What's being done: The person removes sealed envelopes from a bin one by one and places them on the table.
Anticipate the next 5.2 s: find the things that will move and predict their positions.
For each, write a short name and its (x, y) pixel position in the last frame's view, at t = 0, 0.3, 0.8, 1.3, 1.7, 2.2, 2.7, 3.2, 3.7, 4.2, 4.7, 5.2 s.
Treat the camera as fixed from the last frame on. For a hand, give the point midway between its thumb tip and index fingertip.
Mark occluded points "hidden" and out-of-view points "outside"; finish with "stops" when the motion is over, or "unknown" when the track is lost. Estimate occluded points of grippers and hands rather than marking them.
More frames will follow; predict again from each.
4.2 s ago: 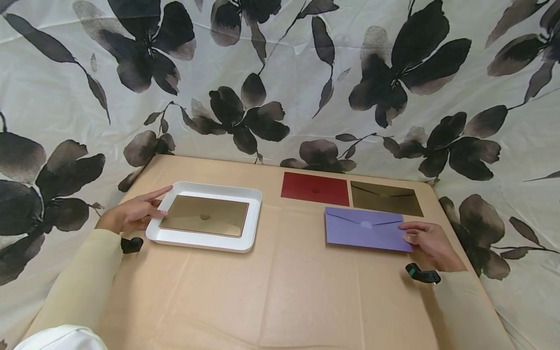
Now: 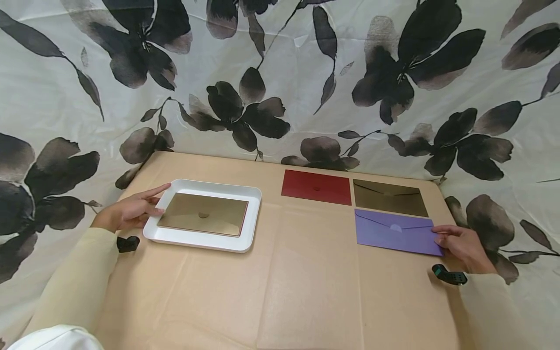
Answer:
right hand: (438, 237) (438, 237) (437, 237) (435, 235) (439, 237) (419, 228) (384, 221) (357, 219) (329, 217) (299, 217) (273, 218) (246, 217)

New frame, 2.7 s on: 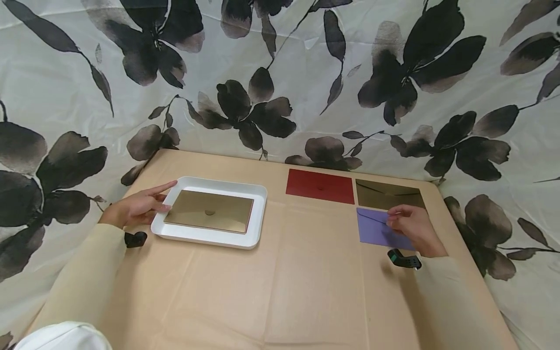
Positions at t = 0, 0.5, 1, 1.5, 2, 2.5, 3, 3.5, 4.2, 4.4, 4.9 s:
right hand: (387, 219) (361, 217) (334, 214) (306, 214) (281, 215) (254, 214) (244, 206) (241, 201) stops

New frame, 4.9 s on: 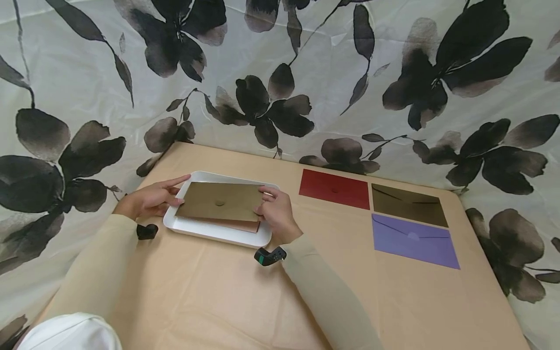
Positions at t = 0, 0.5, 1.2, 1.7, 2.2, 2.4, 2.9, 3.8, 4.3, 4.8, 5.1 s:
gold envelope: (220, 201) (231, 201) (254, 204) (267, 204) (277, 204) (279, 205) (286, 205) (302, 208) (309, 211) (315, 211) (318, 212)
right hand: (254, 199) (267, 199) (291, 203) (305, 203) (315, 204) (318, 204) (324, 205) (341, 208) (348, 211) (353, 213) (356, 213)

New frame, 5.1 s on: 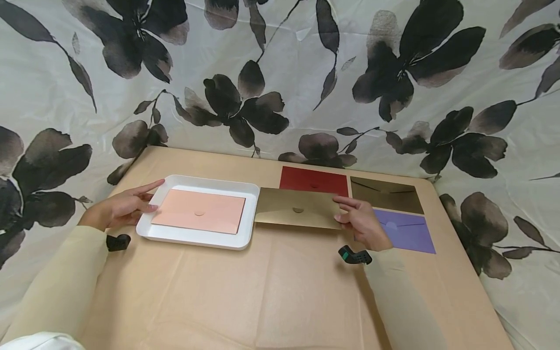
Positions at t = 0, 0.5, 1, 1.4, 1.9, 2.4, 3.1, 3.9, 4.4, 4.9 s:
gold envelope: (297, 208) (304, 209) (309, 210) (312, 211) (314, 212) (314, 212) stops
right hand: (334, 208) (339, 209) (344, 211) (346, 212) (348, 214) (349, 215) stops

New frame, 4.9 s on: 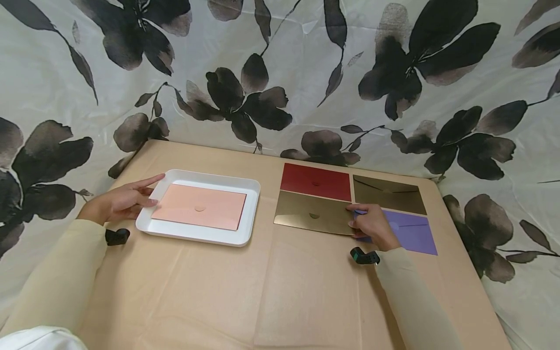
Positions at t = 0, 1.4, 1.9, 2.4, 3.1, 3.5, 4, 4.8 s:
gold envelope: (314, 213) (309, 218) (300, 221) stops
right hand: (348, 217) (350, 217) (330, 208) (297, 209) (264, 210) (243, 206) (234, 193) (238, 191)

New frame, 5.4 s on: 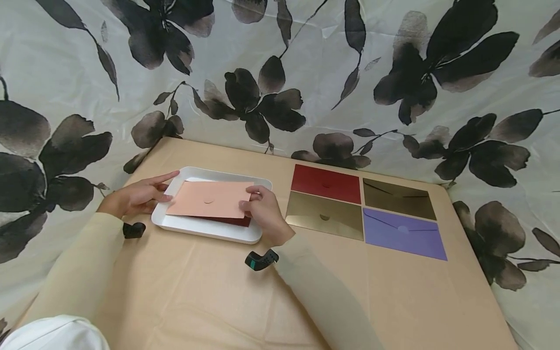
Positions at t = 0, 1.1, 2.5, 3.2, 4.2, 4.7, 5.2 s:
pink envelope: (209, 199) (230, 201) (269, 213) (290, 221) (325, 229) (344, 235) (361, 245)
right hand: (239, 197) (265, 205) (306, 218) (327, 227) (363, 236) (383, 243) (400, 252)

